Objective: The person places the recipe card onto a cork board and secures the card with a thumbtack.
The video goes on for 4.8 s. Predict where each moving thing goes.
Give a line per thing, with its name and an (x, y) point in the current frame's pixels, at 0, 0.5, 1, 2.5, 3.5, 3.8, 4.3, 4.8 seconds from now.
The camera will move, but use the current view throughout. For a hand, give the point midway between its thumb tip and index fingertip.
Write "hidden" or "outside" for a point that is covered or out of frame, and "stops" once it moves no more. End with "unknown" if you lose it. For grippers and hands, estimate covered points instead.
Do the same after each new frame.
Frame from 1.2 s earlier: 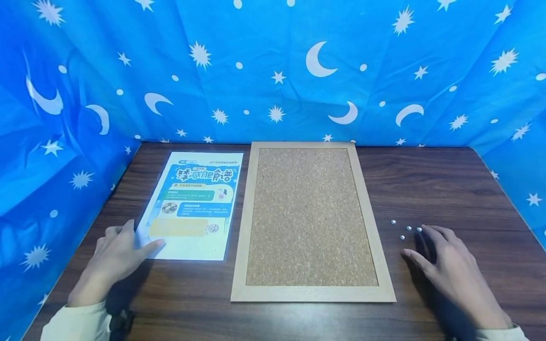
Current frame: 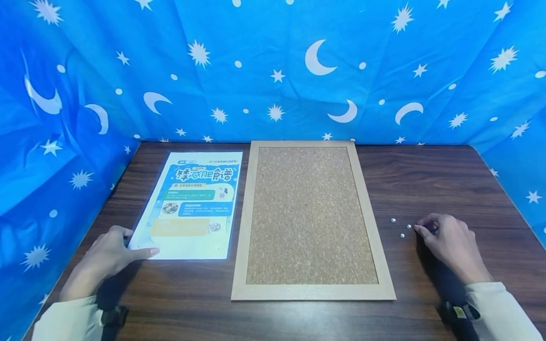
laminated recipe card: (190, 201) (189, 202) (185, 197) (274, 195) (297, 202) (301, 204) stops
silver thumbtack: (416, 226) (417, 226) (417, 225) (387, 203) (354, 192) (346, 189) (326, 187) (297, 184)
left hand: (134, 242) (121, 233) (116, 232) (205, 217) (237, 229) (242, 233) (246, 238) (246, 238)
right hand: (402, 225) (404, 225) (404, 225) (375, 204) (344, 195) (333, 192) (314, 190) (284, 183)

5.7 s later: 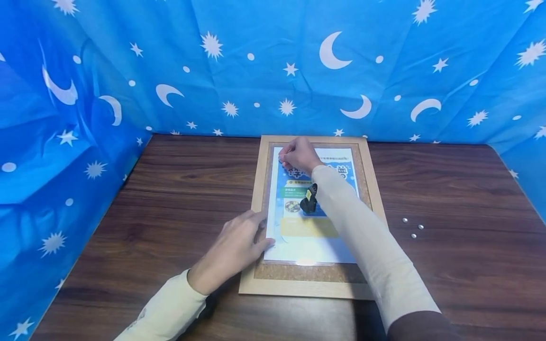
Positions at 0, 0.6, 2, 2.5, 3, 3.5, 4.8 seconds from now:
left hand: (260, 227) (270, 237) stops
right hand: (269, 157) (269, 156) (275, 155) (271, 157) (275, 161) (300, 171) (390, 218)

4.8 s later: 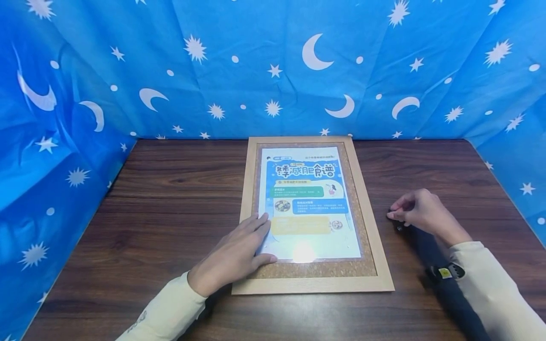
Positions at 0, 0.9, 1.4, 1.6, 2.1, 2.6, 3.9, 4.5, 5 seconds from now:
silver thumbtack: (390, 213) (383, 198) (363, 191) (357, 187) (347, 181) (342, 172) (334, 156) stops
right hand: (376, 213) (370, 199) (352, 192) (345, 189) (335, 184) (329, 175) (321, 154) stops

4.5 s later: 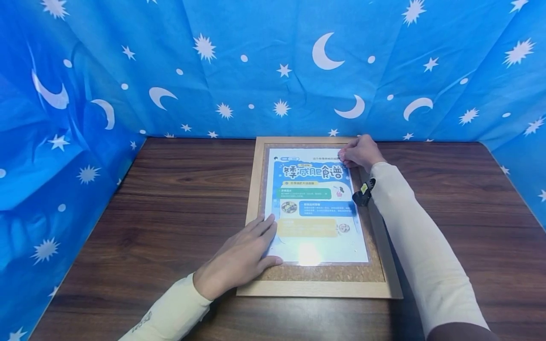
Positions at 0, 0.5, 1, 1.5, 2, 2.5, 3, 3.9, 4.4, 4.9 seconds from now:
silver thumbtack: (417, 224) (417, 224) (417, 224) (417, 224) (417, 224) (417, 224) (417, 224) (411, 219) (367, 223) (328, 239)
right hand: (327, 155) (328, 155) (330, 156) (333, 154) (330, 155) (340, 159) (376, 194) (397, 217) (358, 221) (317, 237)

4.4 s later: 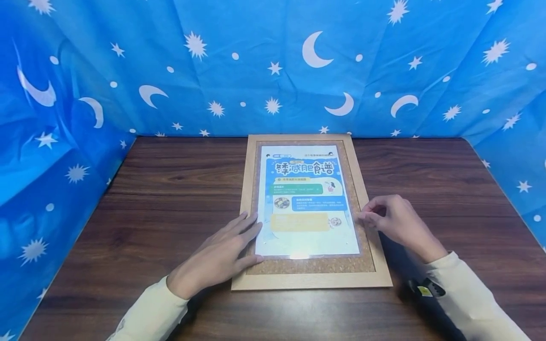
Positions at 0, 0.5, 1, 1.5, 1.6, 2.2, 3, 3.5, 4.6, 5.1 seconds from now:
silver thumbtack: (357, 217) (320, 232) (283, 237) (269, 239) (268, 239) stops
right hand: (349, 215) (309, 232) (274, 239) (258, 239) (257, 240) (256, 241) (259, 239) (259, 238) (340, 232) (382, 228)

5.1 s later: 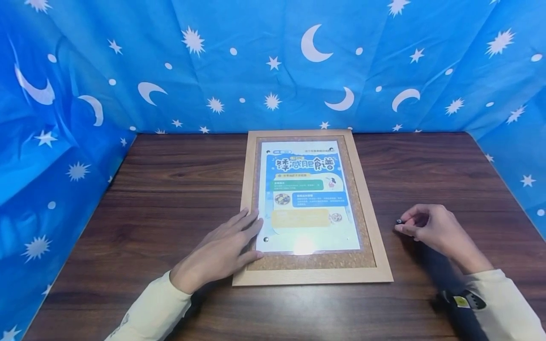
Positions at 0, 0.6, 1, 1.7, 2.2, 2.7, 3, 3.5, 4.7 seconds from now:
silver thumbtack: (398, 222) (397, 220) (390, 216) (369, 225) (362, 227) (359, 229) (353, 233) (350, 236) (346, 237)
right hand: (383, 224) (383, 220) (376, 215) (357, 223) (351, 228) (347, 231) (341, 234) (338, 237) (337, 237)

